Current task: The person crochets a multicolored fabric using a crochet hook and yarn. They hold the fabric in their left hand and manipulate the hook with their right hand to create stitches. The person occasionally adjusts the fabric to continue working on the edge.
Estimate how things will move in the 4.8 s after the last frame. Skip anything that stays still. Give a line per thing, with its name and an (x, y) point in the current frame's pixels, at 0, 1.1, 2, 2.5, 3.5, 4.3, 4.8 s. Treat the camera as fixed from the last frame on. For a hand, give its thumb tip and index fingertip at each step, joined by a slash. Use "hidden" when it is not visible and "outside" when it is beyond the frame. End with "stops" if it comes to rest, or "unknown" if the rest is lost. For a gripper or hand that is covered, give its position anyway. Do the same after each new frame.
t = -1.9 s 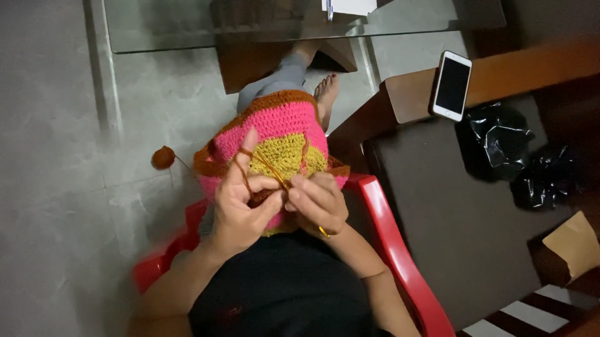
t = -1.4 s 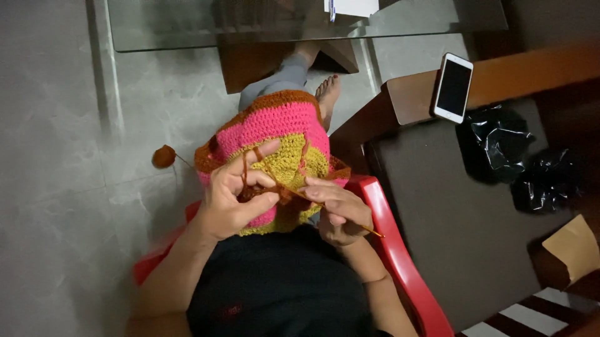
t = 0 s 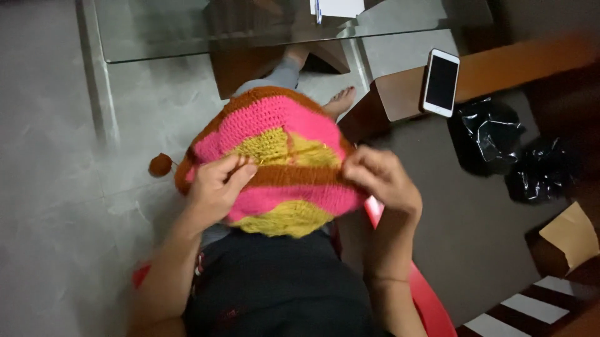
pink, yellow and brown crocheted fabric: (270, 161) (263, 154) (266, 161) (260, 162) (240, 158) (232, 160) (233, 162)
orange crochet hook: (291, 154) (312, 167) (327, 184) (332, 172) (295, 208) (299, 220) (302, 211)
left hand: (254, 169)/(244, 185) (280, 179)/(273, 192) (288, 212)/(280, 149) (278, 203)/(280, 161) (258, 186)/(259, 172) (259, 189)/(246, 155) (255, 197)/(252, 167)
right hand: (344, 171)/(342, 173) (313, 178)/(309, 144) (322, 181)/(311, 178) (342, 168)/(327, 169) (282, 221)/(287, 209) (288, 232)/(282, 212) (299, 226)/(293, 209)

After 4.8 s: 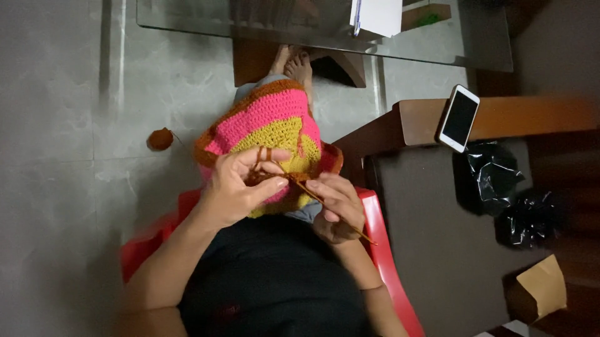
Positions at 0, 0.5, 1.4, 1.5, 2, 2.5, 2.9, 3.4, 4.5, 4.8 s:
orange crochet hook: (330, 208) (335, 151) (315, 208) (320, 202) (327, 209) (322, 211) (337, 176) (341, 184) (327, 181) (337, 177)
left hand: (285, 185)/(286, 154) (285, 183)/(282, 151) (289, 172)/(283, 148) (301, 177)/(296, 169) (285, 170)/(283, 171) (271, 164)/(277, 157) (292, 180)/(288, 154) (294, 180)/(291, 156) (299, 189)/(300, 169) (296, 194)/(264, 122)
right hand: (328, 222)/(318, 205) (337, 144)/(331, 152) (300, 191)/(298, 192) (300, 185)/(302, 182) (311, 205)/(310, 192) (306, 209)/(302, 202) (341, 172)/(338, 174) (338, 180)/(333, 180) (329, 180)/(320, 177) (340, 175)/(329, 173)

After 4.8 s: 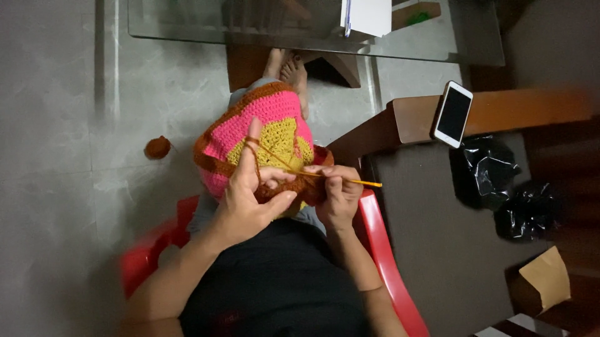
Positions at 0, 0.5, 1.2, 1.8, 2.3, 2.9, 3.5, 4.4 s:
orange crochet hook: (334, 178) (338, 171) (317, 197) (335, 172) (340, 182) (343, 195) (325, 195) (335, 174)
left hand: (292, 196)/(257, 126) (273, 179)/(257, 189) (304, 195)/(294, 152) (295, 203)/(293, 157) (286, 198)/(287, 162) (288, 190)/(283, 158) (292, 193)/(292, 166) (287, 199)/(288, 174)
right hand: (336, 175)/(325, 174) (344, 164)/(336, 166) (311, 198)/(302, 187) (347, 168)/(334, 169) (345, 176)/(333, 178) (343, 195)/(326, 190) (305, 192)/(303, 183) (342, 168)/(329, 172)

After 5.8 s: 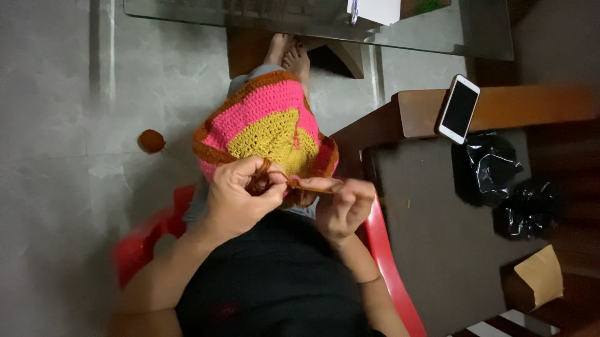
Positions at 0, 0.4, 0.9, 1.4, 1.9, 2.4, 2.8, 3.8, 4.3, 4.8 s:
orange crochet hook: (345, 194) (339, 188) (332, 198) (341, 209) (350, 184) (345, 180) (329, 196) (346, 199) (329, 196) (331, 177)
left hand: (286, 184)/(282, 176) (298, 187)/(284, 145) (298, 187)/(274, 132) (298, 199)/(288, 137) (289, 188)/(293, 150) (290, 176)/(291, 169) (301, 191)/(261, 118) (277, 203)/(294, 141) (299, 193)/(291, 143) (295, 180)/(284, 124)
right hand: (357, 200)/(341, 195) (343, 191)/(329, 184) (310, 191)/(304, 179) (335, 214)/(319, 196) (358, 185)/(342, 183) (346, 177)/(333, 174) (308, 190)/(308, 180) (355, 204)/(337, 197) (312, 185)/(309, 177) (334, 179)/(327, 171)

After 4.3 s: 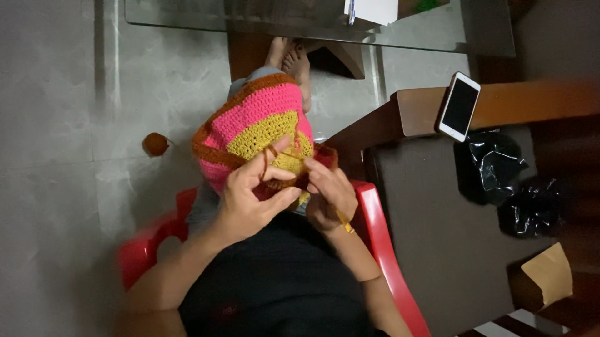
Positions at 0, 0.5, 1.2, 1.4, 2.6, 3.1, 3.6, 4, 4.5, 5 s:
orange crochet hook: (327, 195) (329, 176) (336, 168) (340, 170) (322, 215) (334, 190) (345, 168) (333, 196) (325, 197) (344, 189)
left hand: (297, 193)/(288, 143) (293, 179)/(280, 124) (288, 197)/(286, 145) (287, 197)/(287, 146) (296, 192)/(291, 143) (297, 195)/(297, 155) (268, 158)/(252, 187) (305, 194)/(273, 131) (291, 193)/(241, 120) (280, 186)/(254, 116)
right hand: (309, 184)/(307, 176) (332, 177)/(325, 171) (350, 162)/(336, 163) (353, 167)/(338, 169) (302, 211)/(302, 197) (333, 192)/(317, 185) (353, 162)/(341, 167) (333, 201)/(321, 188) (315, 201)/(309, 187) (356, 192)/(340, 189)

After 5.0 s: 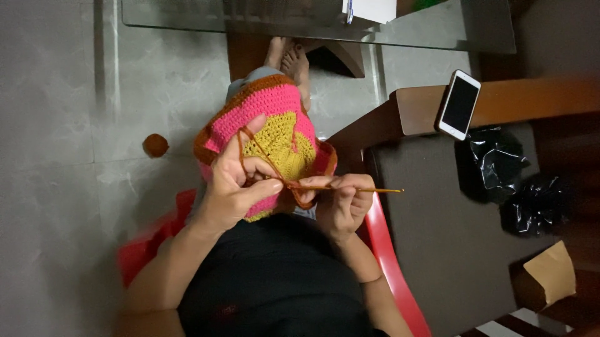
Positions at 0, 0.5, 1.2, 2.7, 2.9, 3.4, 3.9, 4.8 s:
orange crochet hook: (344, 189) (315, 192) (335, 194) (323, 192) (327, 190) (337, 169) (344, 182) (340, 204)
left hand: (279, 186)/(253, 116) (291, 192)/(250, 129) (284, 190)/(253, 119) (292, 197)/(276, 135) (288, 193)/(277, 135) (286, 195)/(277, 132) (283, 196)/(276, 141) (285, 184)/(278, 140)
right hand: (356, 192)/(339, 189) (292, 195)/(292, 183) (334, 199)/(317, 187) (302, 191)/(297, 180) (314, 195)/(311, 178) (351, 166)/(335, 166) (354, 184)/(338, 179) (342, 212)/(331, 198)

